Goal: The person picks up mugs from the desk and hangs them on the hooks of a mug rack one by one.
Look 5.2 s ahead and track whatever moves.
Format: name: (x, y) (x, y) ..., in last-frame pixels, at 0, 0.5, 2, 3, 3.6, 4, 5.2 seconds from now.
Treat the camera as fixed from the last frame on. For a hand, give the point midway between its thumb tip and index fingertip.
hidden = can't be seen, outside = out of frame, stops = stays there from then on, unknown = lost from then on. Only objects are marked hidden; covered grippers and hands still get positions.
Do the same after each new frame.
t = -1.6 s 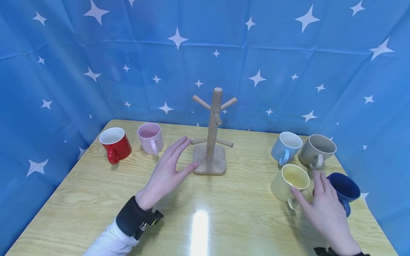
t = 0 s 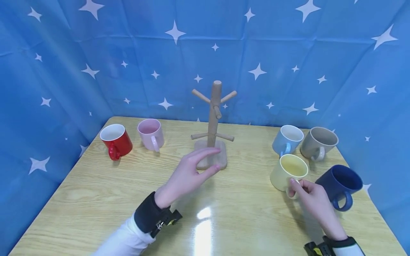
pale yellow mug: (289, 173) (287, 166) (251, 153) (234, 160) (228, 162) (227, 163) (221, 160)
left hand: (220, 159) (227, 162) (233, 148) (231, 150) (231, 153) (232, 152) (224, 148)
right hand: (289, 186) (298, 170) (276, 148) (254, 152) (243, 153) (243, 155) (241, 144)

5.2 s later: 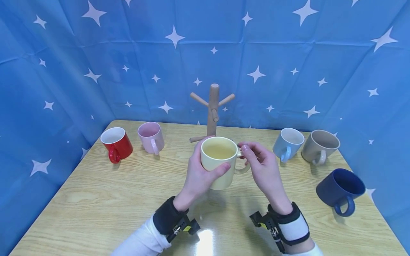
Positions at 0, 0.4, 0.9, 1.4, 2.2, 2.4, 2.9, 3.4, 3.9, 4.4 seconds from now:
pale yellow mug: (219, 162) (215, 159) (208, 155) (188, 144) (179, 146) (177, 146) (176, 148) (179, 149) (179, 149) (182, 152)
left hand: (221, 150) (217, 146) (210, 140) (189, 131) (177, 132) (175, 133) (172, 135) (169, 135) (172, 136) (177, 139)
right hand: (239, 146) (245, 133) (233, 110) (219, 94) (210, 93) stops

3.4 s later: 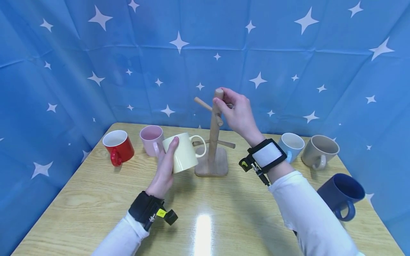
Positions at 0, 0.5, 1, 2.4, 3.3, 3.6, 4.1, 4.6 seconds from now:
pale yellow mug: (181, 152) (182, 153) (184, 155) (192, 156) (197, 156) stops
left hand: (172, 138) (175, 139) (179, 142) (186, 146) (191, 148) stops

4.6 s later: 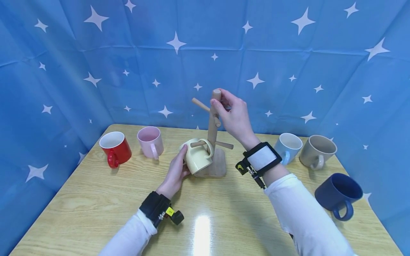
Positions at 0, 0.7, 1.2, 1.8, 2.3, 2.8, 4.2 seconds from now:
left hand: (189, 147) (188, 148) (188, 148) (178, 144) (175, 139) (172, 136) (159, 142)
right hand: (211, 97) (211, 97) (211, 97) (212, 97) (227, 103) (241, 132) (241, 143)

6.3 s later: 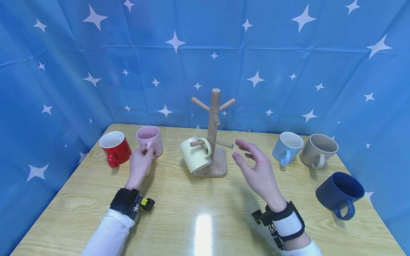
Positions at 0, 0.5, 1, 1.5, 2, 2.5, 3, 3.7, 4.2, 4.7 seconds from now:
pink mug: (150, 141) (151, 143) (151, 143) (158, 143) (176, 147) (201, 152) (217, 156) (230, 163) stops
left hand: (153, 150) (147, 146) (135, 143) (140, 141) (152, 143) (176, 147) (192, 149) (203, 157) stops
right hand: (234, 147) (234, 147) (233, 148) (232, 149) (218, 151) (214, 151) (220, 150) (224, 151) (224, 152) (222, 156)

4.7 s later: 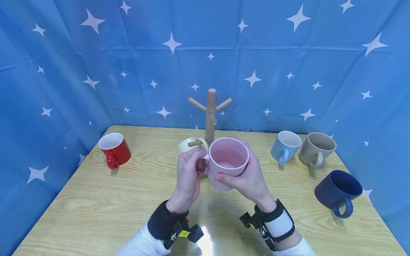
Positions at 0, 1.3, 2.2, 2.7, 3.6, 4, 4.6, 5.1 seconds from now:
pink mug: (227, 163) (233, 163) (245, 157) (249, 155) (250, 156) (248, 157) stops
left hand: (202, 158) (207, 158) (191, 129) (199, 106) (214, 90) (216, 92) stops
right hand: (219, 155) (226, 153) (242, 144) (250, 142) (250, 142) (247, 145) stops

